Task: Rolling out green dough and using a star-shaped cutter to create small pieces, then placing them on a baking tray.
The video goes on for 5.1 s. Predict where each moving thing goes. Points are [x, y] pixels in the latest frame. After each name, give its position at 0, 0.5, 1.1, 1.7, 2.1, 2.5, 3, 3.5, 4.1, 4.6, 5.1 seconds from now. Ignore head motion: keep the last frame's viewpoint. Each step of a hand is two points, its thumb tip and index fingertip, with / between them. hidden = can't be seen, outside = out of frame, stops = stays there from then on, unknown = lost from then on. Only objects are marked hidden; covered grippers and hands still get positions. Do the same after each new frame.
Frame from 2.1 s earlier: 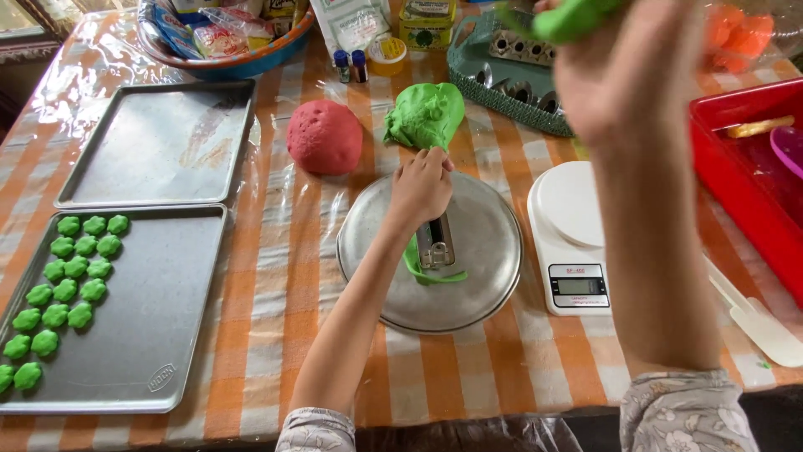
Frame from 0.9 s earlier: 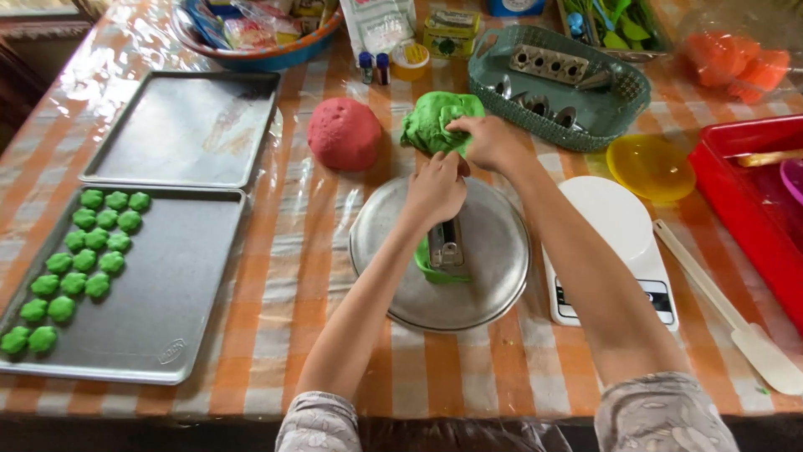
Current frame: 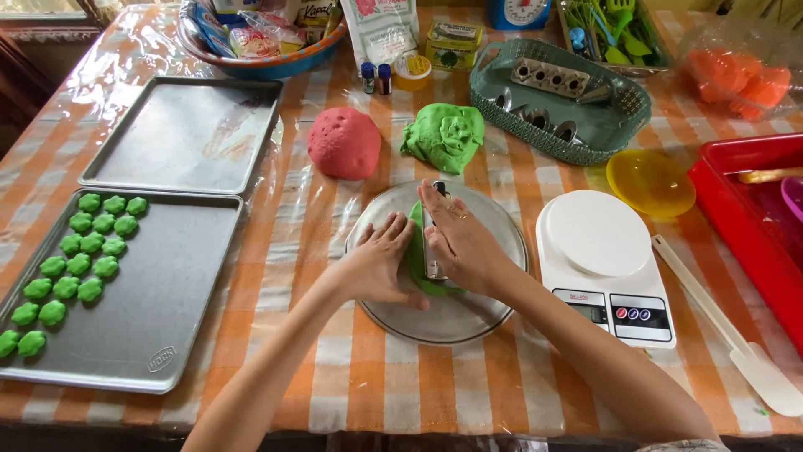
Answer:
metal cookie cutter with black handle: [435, 235] [440, 234] [441, 236] [443, 234] [443, 231] [443, 235] [442, 232] [441, 233] [441, 233] [445, 222] [409, 207]
flat sheet of green dough: [418, 256] [421, 242] [376, 115] [468, 123] [458, 123] hidden hidden hidden hidden hidden hidden
left hand: [436, 312]/[415, 222] [410, 251]/[418, 227] [349, 119]/[343, 110] [467, 112]/[465, 99] [442, 139]/[464, 117] [427, 173]/[437, 158] [445, 213]/[416, 180] [438, 215]/[417, 190] [444, 213]/[420, 188] [454, 200]/[429, 175] [410, 182]/[410, 160]
right hand: [432, 234]/[425, 187] [432, 230]/[419, 191] [442, 229]/[420, 189] [445, 227]/[421, 194] [444, 227]/[420, 196] [449, 223]/[438, 173] [466, 273]/[469, 238] [457, 288]/[465, 238] [451, 296]/[468, 233] [455, 289]/[466, 227] [491, 218]/[478, 217]

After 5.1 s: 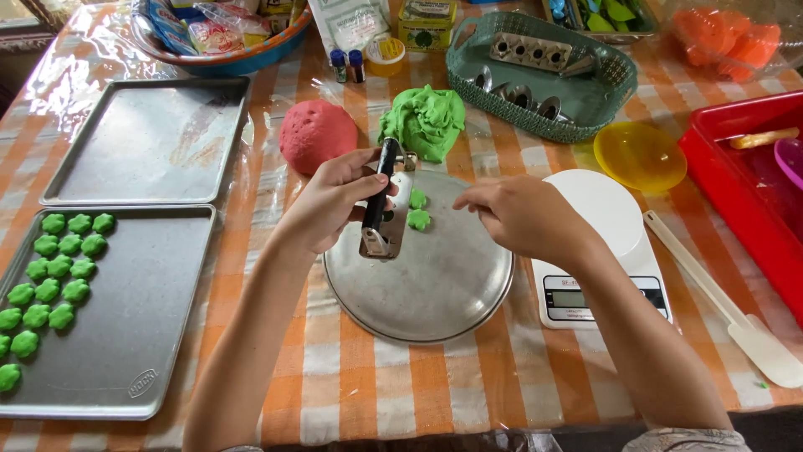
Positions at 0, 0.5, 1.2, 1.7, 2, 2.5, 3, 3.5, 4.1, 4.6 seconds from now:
metal cookie cutter with black handle: [386, 203] [411, 251] [429, 251] [435, 252] [434, 251] [430, 250] [432, 245] [429, 243] [419, 223] [419, 213]
green flower-shaped dough piece: hidden hidden hidden hidden hidden hidden hidden [425, 272] [417, 258] [383, 297]
left hand: [384, 178]/[383, 153] [409, 235]/[438, 216] [423, 236]/[450, 216] [433, 236]/[459, 222] [430, 233]/[455, 220] [427, 230]/[452, 216] [425, 227]/[447, 211] [425, 221]/[451, 205] [393, 206]/[421, 181] [393, 199]/[420, 172]
right hand: [473, 209]/[460, 208] [481, 271]/[439, 253] [440, 295]/[456, 300] [446, 281]/[439, 275] [446, 277]/[433, 273] [439, 275]/[432, 274] [442, 283]/[429, 268] [459, 272]/[435, 263] [441, 278]/[434, 258] [445, 317]/[424, 311]

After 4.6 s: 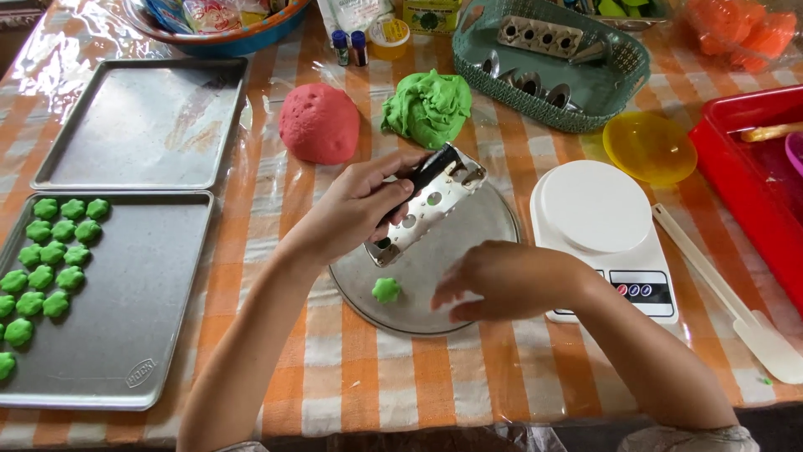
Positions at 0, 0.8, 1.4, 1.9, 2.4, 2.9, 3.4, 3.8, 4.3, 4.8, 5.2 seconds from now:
metal cookie cutter with black handle: [425, 205] [440, 211] [448, 219] [455, 221] [422, 170] [419, 161] [413, 157] [399, 147] [529, 87] [601, 80] [595, 96]
green flower-shaped dough piece: hidden hidden hidden hidden [428, 210] [426, 211] [424, 211] [427, 260] [435, 251] stops
left hand: [399, 190]/[427, 162] [426, 204]/[443, 174] [437, 211]/[452, 186] [438, 199]/[450, 181] [385, 156]/[397, 131] [377, 147]/[388, 117] [374, 146]/[382, 114] [363, 140]/[371, 103] [499, 116]/[529, 102] [567, 104]/[583, 94] [462, 170]/[498, 166]
right hand: [450, 312]/[429, 306] [446, 273]/[412, 254] [448, 275]/[426, 265] [448, 277]/[431, 261] [436, 229]/[408, 203] [434, 216]/[415, 208] [434, 218]/[417, 208] [428, 260]/[417, 247] [496, 238]/[491, 235] [651, 156]/[625, 135] [664, 155]/[639, 133]

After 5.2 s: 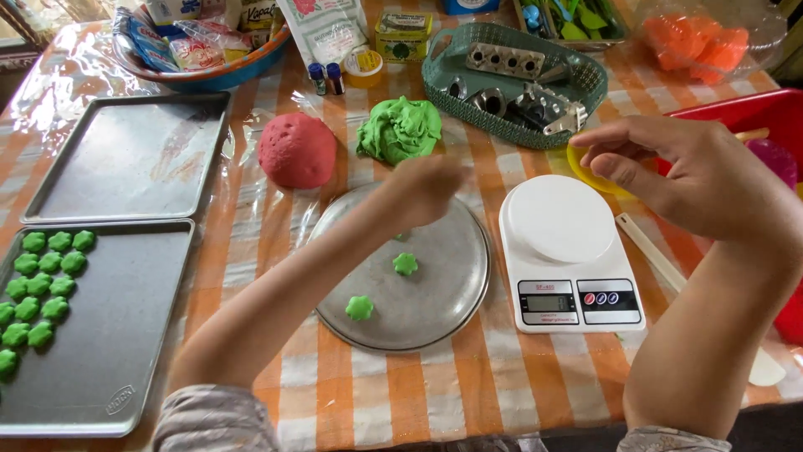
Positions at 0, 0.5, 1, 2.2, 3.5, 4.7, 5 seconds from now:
green flower-shaped dough piece: [392, 209] [392, 209] [388, 209] [30, 363] stops
green flower-shaped dough piece: [360, 308] [360, 308] [360, 308] [360, 308] hidden [24, 400] [19, 400]
left hand: [430, 186]/[465, 180] [382, 209]/[410, 205] [385, 206]/[388, 206] [21, 364]/[9, 362] [334, 326]/[387, 310] [13, 401]/[1, 398] [9, 400]/outside
right hand: [596, 166]/[576, 146] [564, 184]/[539, 159] [556, 190]/[531, 165] [547, 198]/[525, 167] [452, 283]/[433, 237] [438, 286]/[451, 270] [438, 289]/[453, 270]

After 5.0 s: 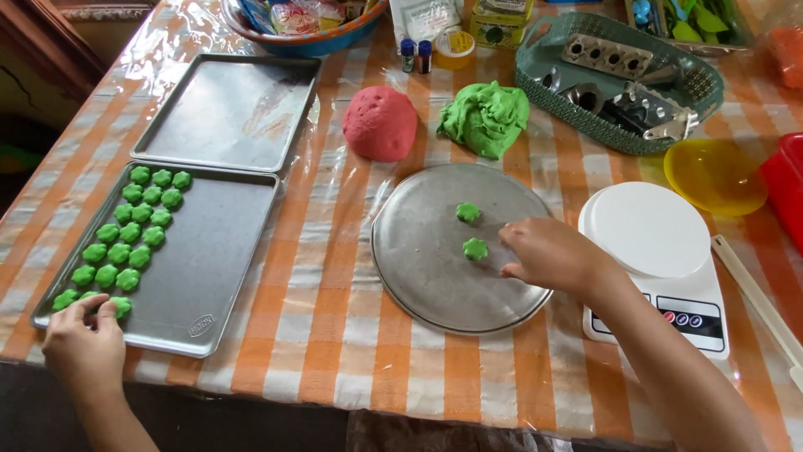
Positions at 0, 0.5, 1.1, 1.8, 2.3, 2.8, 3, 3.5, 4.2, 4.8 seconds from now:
green flower-shaped dough piece: [468, 212] [468, 212] [468, 212] [468, 212] [468, 212] [468, 212] [468, 212] [424, 191] [357, 158] [201, 176]
left hand: [110, 305]/[102, 301] [133, 307]/[102, 302] [106, 301]/[106, 299] [110, 297]/[102, 295] [89, 306]/[91, 294] [85, 294]/[89, 283] [242, 229]/[248, 215] [458, 215]/[486, 215] [358, 154]/[362, 146] [194, 173]/[194, 172]
right hand: [501, 275]/[519, 259] [499, 272]/[521, 260] [497, 264]/[519, 255] [497, 261]/[520, 256] [496, 260]/[518, 256] [494, 259]/[520, 257] [521, 254]/[513, 248] [535, 249]/[512, 246] [538, 243]/[510, 246] [541, 243]/[505, 241]

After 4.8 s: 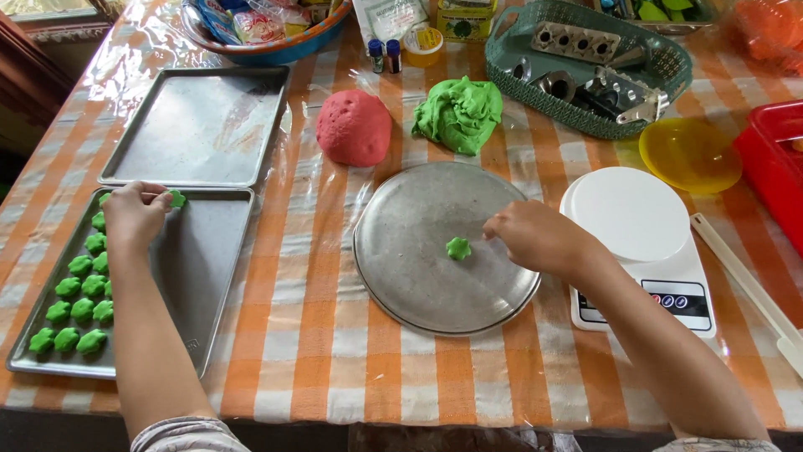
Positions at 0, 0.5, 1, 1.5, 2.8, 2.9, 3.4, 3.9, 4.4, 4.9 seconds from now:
green flower-shaped dough piece: [458, 249] [458, 249] [458, 249] [458, 249] [464, 255] [465, 256] [303, 203] [164, 223] [165, 223] [173, 224]
left hand: [168, 197]/[167, 195] [147, 196]/[157, 192] [170, 199]/[165, 199] [174, 199]/[169, 202] [445, 255]/[467, 256] [450, 251]/[466, 253] [302, 210]/[309, 201] [164, 223]/[158, 219] [162, 222]/[159, 223] [341, 156]/[323, 117]

